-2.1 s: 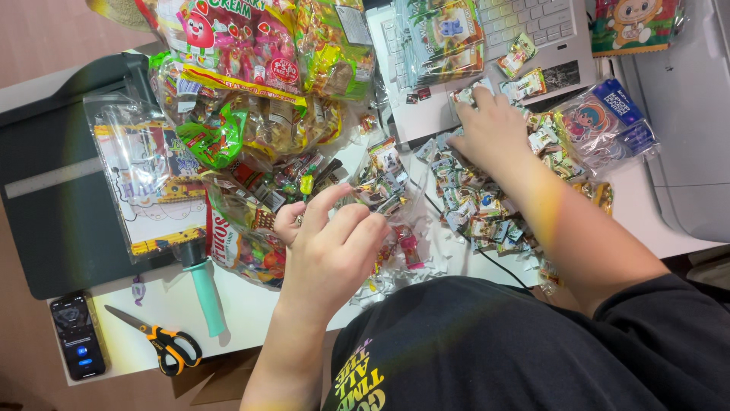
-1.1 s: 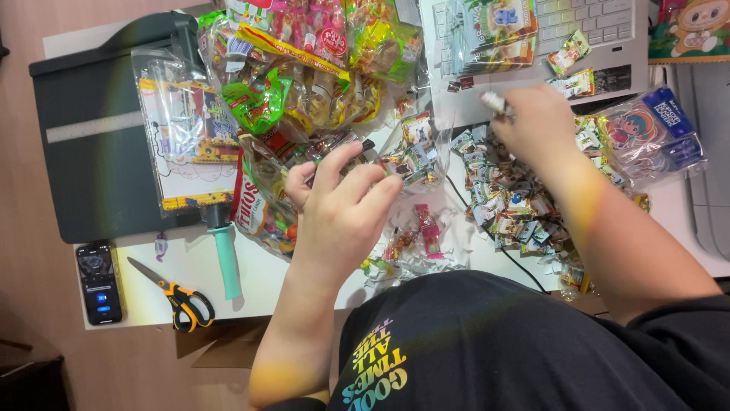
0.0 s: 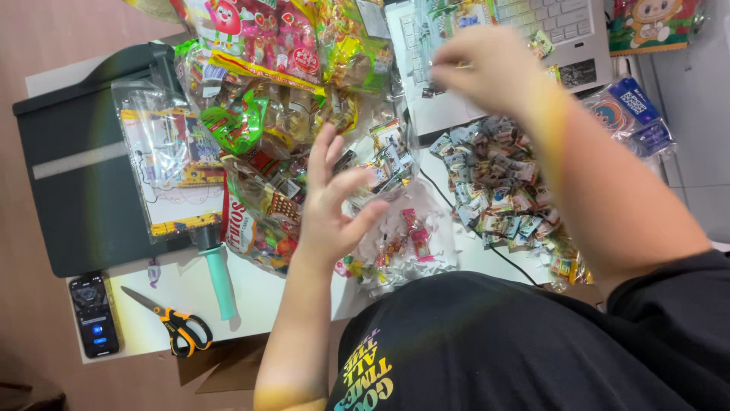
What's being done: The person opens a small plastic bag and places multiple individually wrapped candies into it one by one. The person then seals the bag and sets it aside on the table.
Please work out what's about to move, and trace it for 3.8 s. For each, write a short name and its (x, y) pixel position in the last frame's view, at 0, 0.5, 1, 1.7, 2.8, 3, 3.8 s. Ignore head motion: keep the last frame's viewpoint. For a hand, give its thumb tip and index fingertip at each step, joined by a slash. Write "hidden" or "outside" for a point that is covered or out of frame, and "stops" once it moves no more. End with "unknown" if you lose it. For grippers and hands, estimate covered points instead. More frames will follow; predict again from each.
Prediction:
clear plastic bag filled with candies: (386, 158) (376, 151) (387, 176) (392, 173) (390, 156) stops
small white and yellow wrapped candy: (552, 76) (536, 75) hidden hidden hidden hidden hidden
left hand: (385, 201)/(376, 180) (385, 177)/(349, 125) (409, 199)/(364, 133) (411, 196)/(377, 138) (384, 172)/(363, 138) (364, 161)/(359, 138) (401, 192)/(345, 136)
right hand: (433, 69)/(438, 82) (534, 81)/(534, 65) (407, 167)/(405, 161) (421, 161)/(427, 168) (399, 119)/(388, 109) (501, 40)/(501, 47) (486, 132)/(490, 116)

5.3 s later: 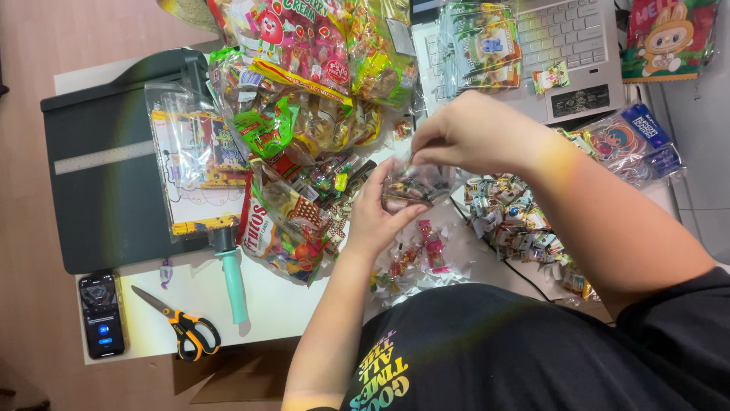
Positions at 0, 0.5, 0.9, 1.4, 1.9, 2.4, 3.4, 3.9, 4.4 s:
clear plastic bag filled with candies: (420, 183) (415, 192) (433, 192) (417, 191) (412, 169) (406, 161) (409, 170) (409, 172) (411, 182)
left hand: (426, 209)/(390, 158) (427, 215)/(392, 158) (415, 210)/(418, 207) (387, 191)/(395, 199) (358, 173)/(370, 182) (422, 209)/(353, 129) (378, 143)/(387, 129) (367, 148)/(383, 155) (359, 160)/(365, 153)
right hand: (419, 153)/(411, 158) (419, 178)/(419, 181) (435, 170)/(428, 168) (414, 183)/(414, 176) (456, 169)/(473, 158) (438, 152)/(446, 149) (433, 123)/(411, 128) (433, 143)/(434, 157) (445, 128)/(458, 132)

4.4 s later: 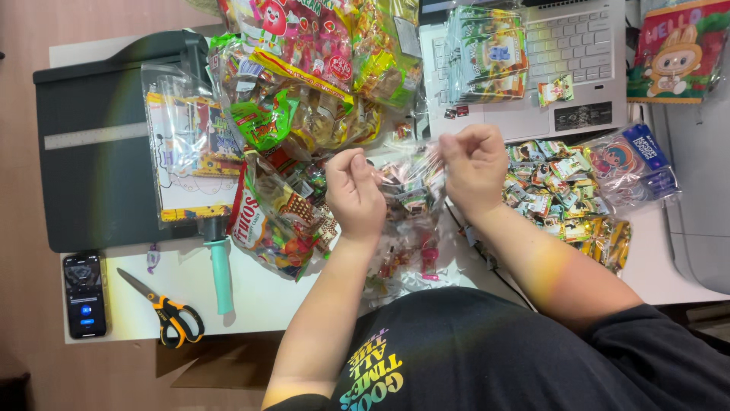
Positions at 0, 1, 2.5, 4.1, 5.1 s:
clear plastic bag filled with candies: (406, 186) (422, 211) outside hidden outside
left hand: (356, 160)/(362, 153) (432, 247)/(402, 182) (449, 255)/(448, 229) (437, 251)/(439, 235) (451, 251)/(450, 234)
right hand: (445, 134)/(458, 140) (449, 173)/(443, 170) outside unknown

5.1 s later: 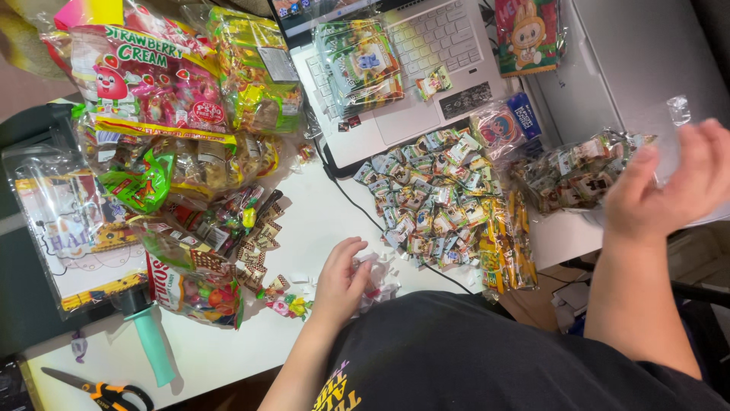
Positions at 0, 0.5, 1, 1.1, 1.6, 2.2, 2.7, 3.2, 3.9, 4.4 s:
stack of red Hello bunny pouches: (527, 34) (528, 22) (526, 30) (495, 66) (310, 205) (296, 214) (350, 177) (522, 16) (471, 61) (471, 61)
clear plastic sleeve bag: (529, 33) (530, 16) (532, 23) (527, 45) (361, 188) (365, 193) (341, 168) (229, 186) (344, 220) (344, 236)
left hand: (367, 263)/(367, 245) (351, 273)/(351, 256) (374, 238)/(369, 212) (393, 221)/(373, 186) (275, 206)/(259, 176) (272, 207)/(255, 169) (241, 183)/(261, 170) (150, 270)/(159, 252) (253, 265)/(255, 244) (303, 238)/(260, 227)
right hand: (647, 153)/(672, 129) (526, 47)/(585, 17) (529, 58)/(536, 66) (495, 103)/(502, 94) (476, 117)/(469, 110) (415, 198)/(392, 186) (403, 177)/(396, 156) (540, 30)/(566, 18) (531, 55)/(542, 50) (380, 197)/(366, 188)

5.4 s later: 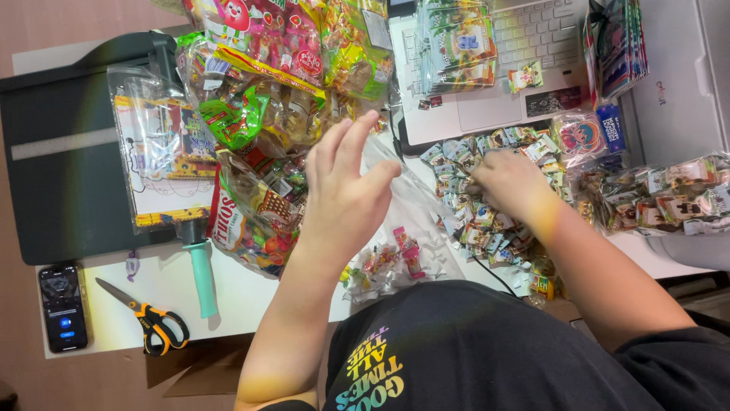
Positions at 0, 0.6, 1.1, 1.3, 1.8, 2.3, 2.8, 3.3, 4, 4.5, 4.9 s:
clear plastic sleeve bag: (408, 211) (423, 207) (419, 214) (426, 204) (432, 206) (426, 214) (423, 208) (429, 198) (423, 176) (418, 176) (424, 185)
small orange and white wrapped candy: hidden hidden hidden hidden hidden hidden hidden hidden (450, 148) (408, 124) (418, 140)
left hand: (383, 168)/(390, 172) (397, 172)/(407, 173) (396, 169)/(402, 168) (406, 167)/(410, 168) (400, 178)/(412, 177) (392, 177)/(404, 175) (403, 165)/(407, 166) (410, 166)/(412, 165) (398, 163)/(404, 169) (398, 168)/(392, 178) (416, 189)/(398, 205)
right hand: (484, 183)/(479, 179) (440, 168)/(443, 149) (469, 190)/(468, 178) (464, 179)/(469, 169) (434, 171)/(435, 162) (492, 186)/(474, 169) (481, 172)/(481, 162) (471, 141)/(465, 100) (449, 157)/(449, 150) (428, 112)/(443, 111) (444, 125)/(438, 137)

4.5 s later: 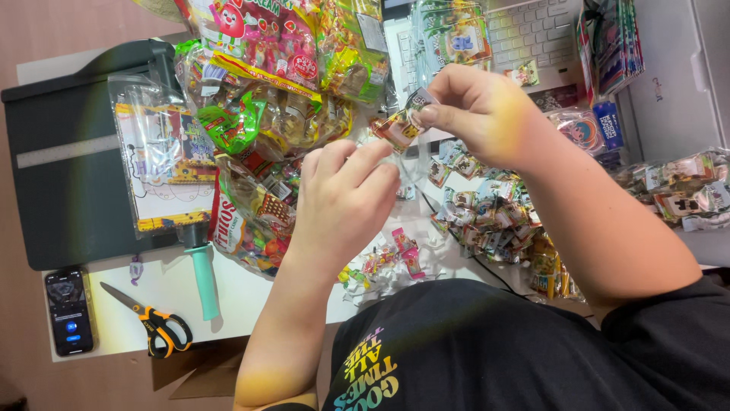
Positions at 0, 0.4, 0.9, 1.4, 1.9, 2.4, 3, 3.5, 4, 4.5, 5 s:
clear plastic sleeve bag: (411, 177) (418, 185) (417, 184) (449, 187) (439, 185) (423, 180) (411, 189) (396, 222) (403, 217) (410, 207) (422, 184)
small orange and white wrapped candy: (401, 126) (411, 141) (432, 170) (458, 138) (451, 158) hidden hidden hidden hidden hidden hidden
left hand: (391, 169)/(385, 180) (409, 190)/(392, 206) (393, 180)/(392, 191) (414, 234)/(404, 237) (403, 206)/(378, 213) (373, 185)/(375, 191) (365, 189)/(369, 200) (367, 179)/(365, 191) (371, 174)/(370, 182) (376, 171)/(377, 180) (375, 175)/(381, 178)
right hand: (420, 113)/(435, 112) (437, 126)/(431, 138) (444, 161)/(448, 154) (467, 134)/(476, 130) (470, 154)/(469, 148) (445, 169)/(445, 146) (450, 200)/(458, 170) (418, 177)/(430, 171) (429, 158)/(427, 140) (459, 129)/(459, 116) (450, 151)/(459, 146)

